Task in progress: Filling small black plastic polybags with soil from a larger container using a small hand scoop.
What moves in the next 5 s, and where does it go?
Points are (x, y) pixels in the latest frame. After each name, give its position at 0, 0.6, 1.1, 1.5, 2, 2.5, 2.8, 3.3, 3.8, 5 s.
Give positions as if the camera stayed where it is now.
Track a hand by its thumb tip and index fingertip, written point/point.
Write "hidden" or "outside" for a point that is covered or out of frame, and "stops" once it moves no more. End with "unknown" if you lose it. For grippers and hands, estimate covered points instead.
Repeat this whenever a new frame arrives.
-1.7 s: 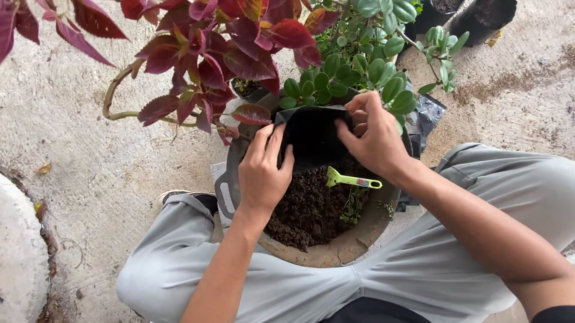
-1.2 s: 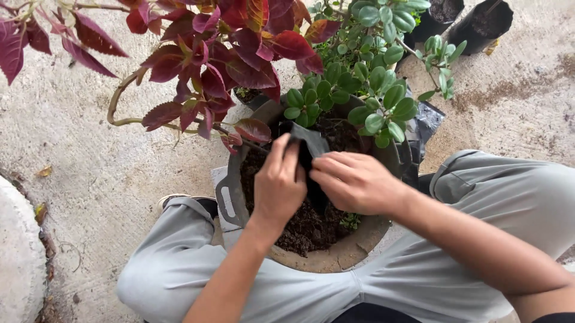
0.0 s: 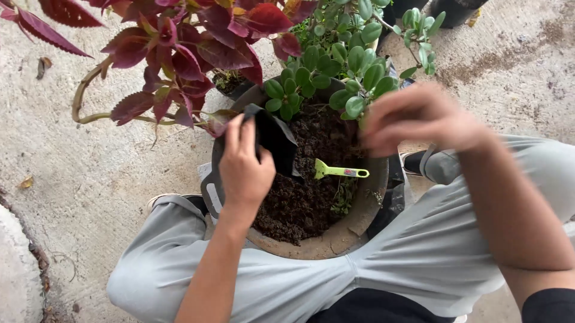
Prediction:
open black plastic polybag: (272, 141) (264, 133) (261, 136) (260, 137) (258, 137) (259, 138) (258, 136) (259, 136) (260, 135) (254, 132)
flat folded black polybags: (390, 202) (380, 213) (388, 174) (384, 183) (379, 196) (384, 205) (380, 206) (378, 215) (384, 204) (386, 195)
left hand: (258, 145)/(255, 116) (250, 140)/(242, 102) (248, 142)/(239, 104) (248, 145)/(240, 108) (247, 144)/(239, 108) (247, 144)/(238, 107) (247, 143)/(238, 107) (247, 143)/(239, 106) (247, 142)/(239, 105) (244, 140)/(233, 104)
right hand: (384, 134)/(379, 140) (378, 199)/(378, 178) (383, 145)/(383, 140) (371, 147)/(373, 129) (378, 161)/(380, 141) (376, 188)/(378, 181) (373, 179)/(371, 177) (376, 201)/(384, 192) (376, 176)/(383, 156) (389, 156)/(392, 152)

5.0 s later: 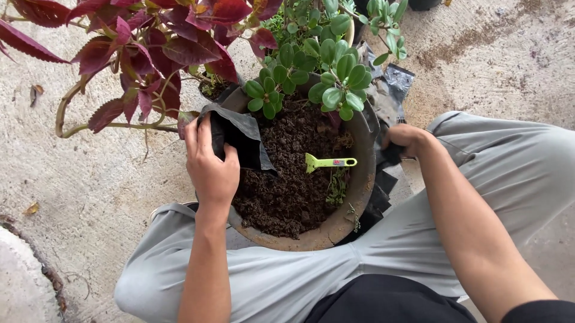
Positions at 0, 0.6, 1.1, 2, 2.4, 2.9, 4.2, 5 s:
open black plastic polybag: (238, 138) (239, 137) (241, 138) (272, 152) (274, 146) (256, 152) (262, 147) (264, 147)
flat folded black polybags: (382, 187) (370, 215) (381, 197) (371, 210) stops
left hand: (230, 147)/(214, 113) (229, 144)/(214, 109) (232, 145)/(219, 110) (250, 165)/(255, 134) (249, 156)/(251, 130) (237, 160)/(241, 131) (229, 150)/(229, 143) (225, 157)/(229, 142)
right hand: (381, 148)/(384, 143) (367, 198)/(374, 195) (374, 148)/(381, 145) (293, 144)/(288, 125) (301, 125)/(296, 111) (295, 176)/(277, 163) (300, 149)/(304, 144) (306, 146)/(310, 145)

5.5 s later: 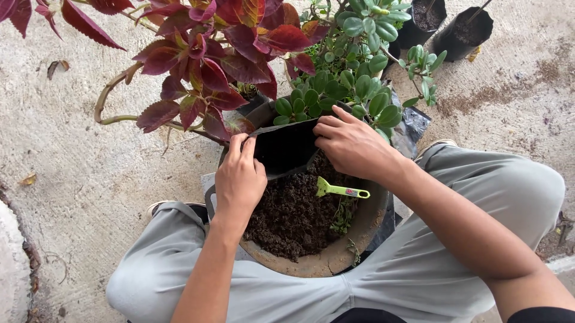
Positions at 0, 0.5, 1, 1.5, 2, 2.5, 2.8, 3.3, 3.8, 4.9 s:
open black plastic polybag: (286, 149) (284, 151) (290, 158) (267, 157) (263, 156) (261, 157) (260, 154) (258, 152) (255, 153) (262, 149)
small lime-green hand scoop: (340, 189) (340, 189) (340, 189) (331, 188) (338, 152) (341, 159) (309, 189) (338, 176) (325, 171) (334, 175)
left hand: (253, 161)/(257, 141) (252, 158)/(255, 138) (255, 153)/(259, 135) (231, 153)/(236, 130) (226, 154)/(231, 129) (224, 155)/(230, 129) (224, 154)/(229, 128) (225, 154)/(229, 128) (223, 151)/(228, 125) (229, 152)/(232, 127)
right hand: (328, 149)/(326, 145) (323, 153)/(317, 149) (345, 133)/(340, 131) (338, 192)/(341, 185) (354, 167)/(360, 166) (355, 163)/(363, 169) (334, 191)/(332, 190) (349, 184)/(359, 189) (328, 179)/(335, 179) (337, 177)/(348, 178)

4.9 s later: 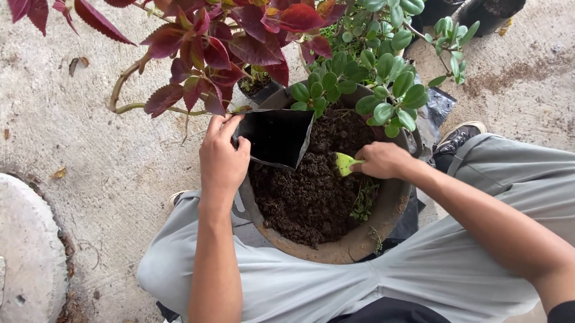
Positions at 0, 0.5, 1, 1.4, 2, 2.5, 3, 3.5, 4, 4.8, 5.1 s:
open black plastic polybag: (275, 137) (269, 137) (243, 138) (237, 139) stops
small lime-green hand scoop: (349, 164) (341, 167) (337, 134) (323, 152) (347, 113) (352, 203) (342, 205) (340, 197) (337, 183) (369, 197) (346, 222)
left hand: (242, 141)/(245, 116) (238, 140)/(242, 114) (210, 136)/(208, 111) (204, 134)/(200, 113) (204, 137)/(198, 116) (206, 136)/(202, 115) (206, 137)/(203, 115) stops
right hand: (351, 166)/(363, 167) (344, 169)/(358, 179) (356, 147)/(350, 134) (346, 156)/(333, 145) (364, 140)/(364, 113) (363, 209)/(373, 212) (344, 210)/(350, 215) (344, 196)/(342, 198) (343, 190)/(339, 189) (383, 209)/(391, 212) (352, 225)/(365, 230)

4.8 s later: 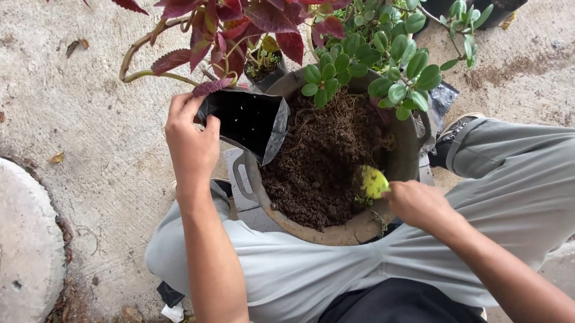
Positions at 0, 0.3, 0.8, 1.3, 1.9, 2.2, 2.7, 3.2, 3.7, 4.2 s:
open black plastic polybag: (247, 122) (247, 124) (247, 123) (245, 123) (246, 123) (244, 123) (246, 126) (252, 130) (267, 139) (260, 132)
small lime-green hand scoop: (375, 183) (349, 209) (336, 200) (337, 194) (361, 159) (342, 113) (350, 152) (364, 150) (338, 176) (371, 148)
left hand: (212, 120)/(209, 94) (211, 120)/(209, 93) (212, 119)/(210, 93) (211, 119)/(209, 94) (210, 121)/(208, 94) (207, 122)/(207, 95) (207, 122)/(206, 95) (216, 123)/(214, 97) (235, 137)/(243, 116) (227, 136)/(233, 112)
right hand: (389, 194)/(395, 198) (356, 212)/(368, 217) (337, 200)/(340, 206) (341, 195)/(340, 196) (366, 163)/(366, 161) (363, 129)/(359, 121) (370, 169)/(369, 164) (373, 148)/(385, 154) (345, 170)/(354, 172) (377, 149)/(396, 158)

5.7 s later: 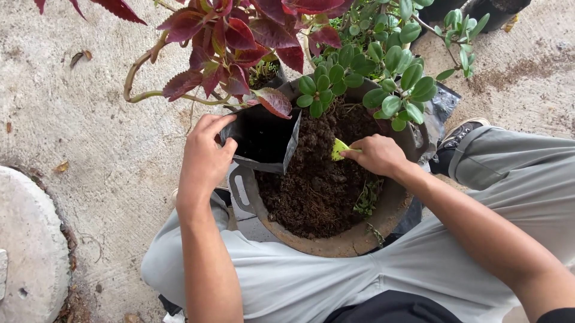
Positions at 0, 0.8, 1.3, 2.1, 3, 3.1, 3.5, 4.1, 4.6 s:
open black plastic polybag: (261, 138) (264, 139) (318, 154) (337, 147) (341, 156) (336, 158) (340, 154) (328, 158) (322, 149)
small lime-green hand scoop: (341, 150) (367, 154) (419, 133) (369, 142) (356, 148) (348, 150) (350, 146) (349, 152) (379, 143)
left hand: (233, 144)/(240, 119) (234, 145)/(239, 116) (289, 158)/(285, 122) (313, 170)/(306, 126) (307, 165)/(317, 146) (303, 167)/(316, 146) (307, 166)/(317, 145) (291, 165)/(304, 144) (291, 159)/(296, 134)
right hand: (346, 154)/(352, 152) (382, 155)/(383, 156) (446, 141)/(440, 140) (386, 155)/(389, 147) (384, 160)/(380, 152) (372, 162)/(368, 154) (366, 161)/(367, 152) (375, 162)/(372, 157) (407, 153)/(407, 147)

